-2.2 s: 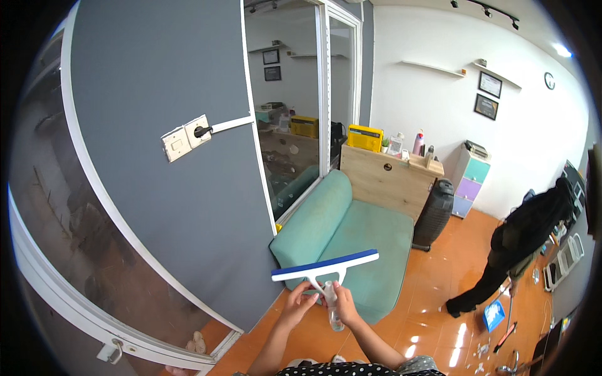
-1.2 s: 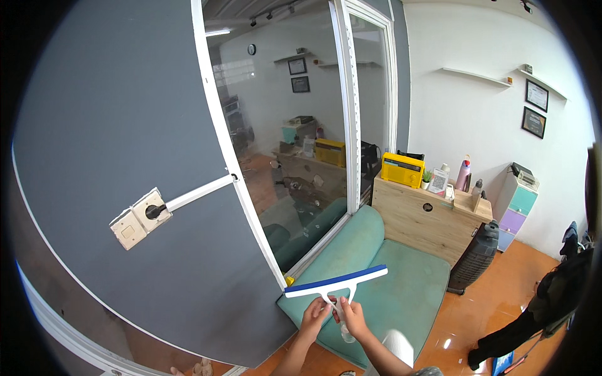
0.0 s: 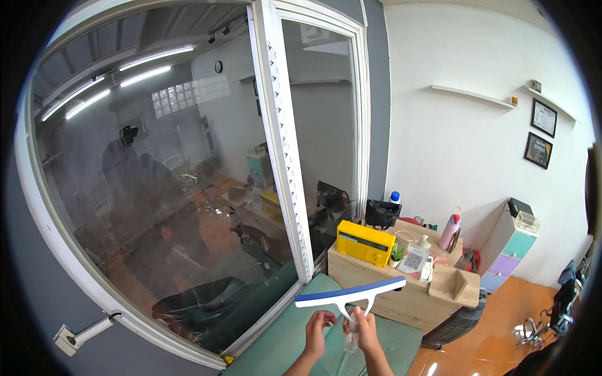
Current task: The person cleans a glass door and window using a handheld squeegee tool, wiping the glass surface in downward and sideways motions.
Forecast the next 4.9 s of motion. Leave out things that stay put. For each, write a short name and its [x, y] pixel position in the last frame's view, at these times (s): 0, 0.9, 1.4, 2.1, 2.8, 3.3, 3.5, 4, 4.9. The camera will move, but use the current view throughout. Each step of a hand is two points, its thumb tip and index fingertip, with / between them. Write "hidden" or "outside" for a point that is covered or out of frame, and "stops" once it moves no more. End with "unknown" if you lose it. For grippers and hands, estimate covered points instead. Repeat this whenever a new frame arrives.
white and blue squeegee with clear spray bottle: [355, 304] [255, 231] [87, 175] [86, 186] [177, 153] [273, 119] [290, 120] [312, 119] [235, 219]
left hand: [319, 314]/[331, 316] [182, 293]/[198, 290] [81, 276]/[67, 255] [106, 274]/[78, 252] [149, 254]/[149, 249] [206, 209]/[210, 213] [226, 204]/[227, 206] [250, 191]/[251, 195] [207, 308]/[212, 303]
right hand: [357, 308]/[346, 322] [260, 230]/[258, 265] [86, 175]/[92, 219] [83, 186]/[87, 227] [180, 147]/[177, 193] [282, 116]/[274, 148] [299, 115]/[292, 144] [319, 116]/[312, 139] [236, 217]/[249, 241]

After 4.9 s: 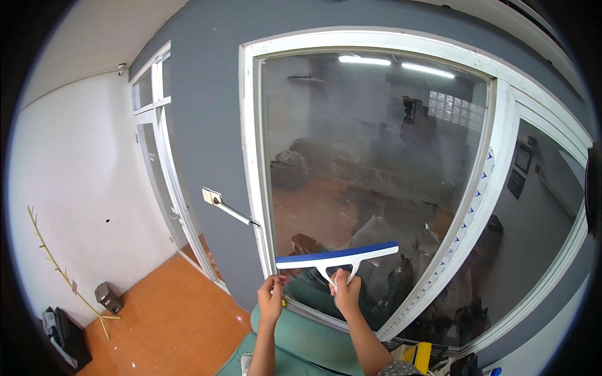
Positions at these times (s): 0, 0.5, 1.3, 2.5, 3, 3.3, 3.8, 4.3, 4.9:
white and blue squeegee with clear spray bottle: [340, 268] [399, 284] [407, 288] [302, 145] [305, 81] [304, 78] [307, 113] [304, 182] [289, 121]
left hand: [278, 277]/[285, 279] [339, 277]/[346, 281] [361, 273]/[367, 276] [273, 164]/[263, 145] [278, 169]/[269, 151] [277, 170]/[268, 151] [277, 169]/[269, 151] [272, 170]/[263, 150] [267, 163]/[257, 144]
right hand: [339, 268]/[332, 284] [398, 284]/[387, 298] [408, 289]/[392, 298] [291, 152]/[297, 156] [293, 83]/[307, 94] [292, 79]/[308, 92] [294, 118]/[310, 124] [291, 186]/[305, 191] [280, 136]/[300, 130]

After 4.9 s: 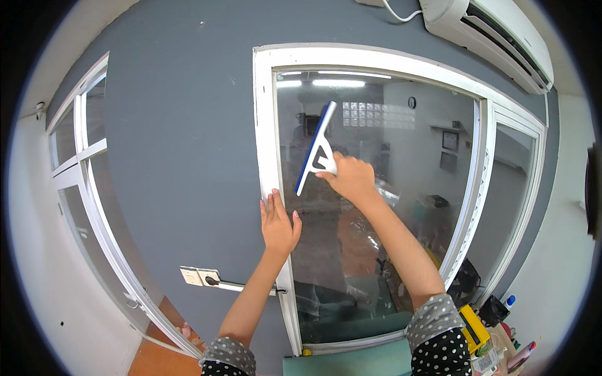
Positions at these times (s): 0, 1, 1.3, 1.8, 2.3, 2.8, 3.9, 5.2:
white and blue squeegee with clear spray bottle: [324, 154] [371, 120] [412, 129] [453, 139] [450, 160] [437, 216] [463, 193] [352, 176]
left hand: [293, 213]/[275, 192] [356, 207]/[348, 196] [386, 210]/[379, 199] [426, 216]/[420, 207] [430, 232]/[424, 225] [418, 252]/[413, 248] [406, 240]/[401, 233] [297, 239]/[283, 219]
right hand: [317, 175]/[338, 164] [371, 135]/[386, 130] [412, 144]/[424, 139] [453, 150]/[460, 150] [447, 166]/[450, 173] [433, 220]/[433, 225] [472, 174]/[461, 180] [343, 171]/[335, 183]

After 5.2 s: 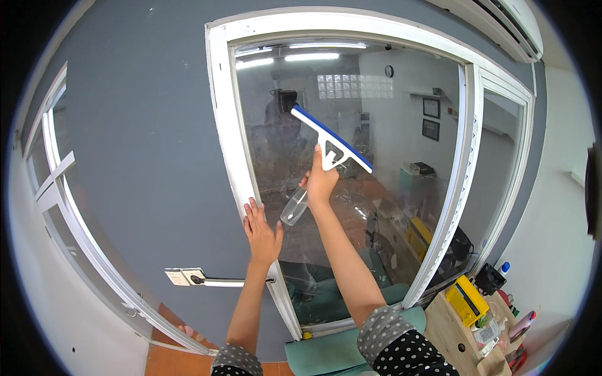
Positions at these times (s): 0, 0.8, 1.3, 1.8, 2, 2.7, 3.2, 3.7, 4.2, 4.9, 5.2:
white and blue squeegee with clear spray bottle: [329, 151] [311, 200] [315, 212] [269, 198] [273, 196] [377, 184] [432, 187] [418, 225] [431, 247] [458, 251] [461, 253]
left hand: [277, 225]/[259, 205] [277, 228]/[257, 207] [276, 230]/[257, 206] [274, 231]/[257, 207] [273, 231]/[256, 208] [303, 224]/[292, 214] [380, 241]/[377, 238] [396, 261]/[393, 260] [425, 279]/[419, 276] [456, 292]/[448, 284] [430, 279]/[428, 278]
right hand: [318, 147]/[311, 161] [300, 213]/[316, 213] [309, 231]/[328, 227] [277, 219]/[286, 204] [283, 215]/[292, 198] [378, 202]/[393, 190] [430, 201]/[440, 197] [415, 234]/[420, 232] [429, 257]/[426, 260] [461, 250]/[458, 267] [463, 251]/[461, 268]

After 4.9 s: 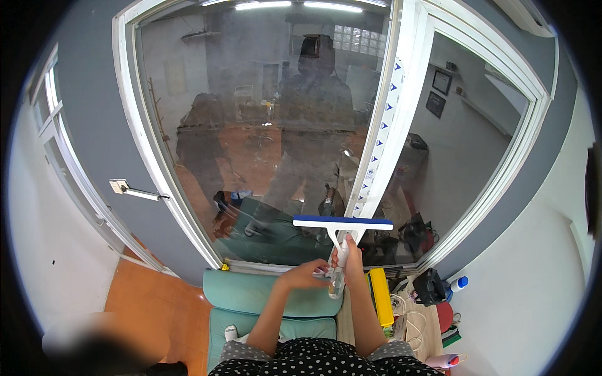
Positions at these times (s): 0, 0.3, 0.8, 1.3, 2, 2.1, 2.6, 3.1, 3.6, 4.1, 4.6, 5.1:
white and blue squeegee with clear spray bottle: [344, 234] [350, 238] [346, 249] [302, 239] [213, 226] [206, 227] [205, 234] [233, 260] [201, 228] [188, 226] [215, 232] [279, 238]
left hand: [329, 281]/[329, 268] [297, 250]/[299, 248] [266, 259]/[271, 259] [222, 249]/[228, 249] [166, 225]/[172, 226] [163, 225]/[170, 226] [165, 219]/[171, 220] [186, 230]/[192, 231] [194, 278]/[206, 270] [193, 265]/[195, 259] [219, 268]/[218, 271] [277, 278]/[273, 281]
right hand: [348, 234]/[337, 253] [353, 238]/[343, 256] [349, 252]/[338, 267] [303, 243]/[294, 256] [213, 228]/[208, 241] [205, 229]/[201, 242] [204, 235]/[201, 246] [230, 263]/[225, 269] [186, 227]/[185, 237] [175, 225]/[172, 241] [207, 232]/[200, 252] [272, 241]/[261, 261]

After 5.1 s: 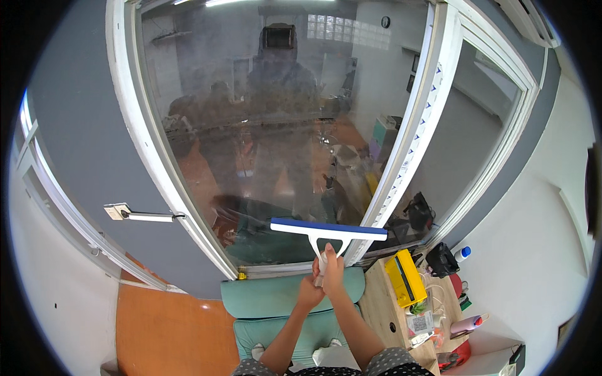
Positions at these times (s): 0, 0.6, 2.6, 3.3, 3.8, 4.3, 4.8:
white and blue squeegee with clear spray bottle: [328, 240] [366, 234] [382, 246] [302, 254] [310, 233] [250, 211] [199, 185]
left hand: [329, 279]/[323, 283] [365, 275]/[361, 275] [335, 257]/[339, 258] [263, 278]/[267, 276] [257, 263]/[262, 261] [197, 206]/[181, 192] [200, 187]/[186, 164]
right hand: [330, 244]/[319, 267] [372, 237]/[360, 261] [383, 247]/[380, 263] [302, 255]/[306, 273] [305, 244]/[307, 252] [248, 232]/[262, 221] [199, 196]/[208, 189]

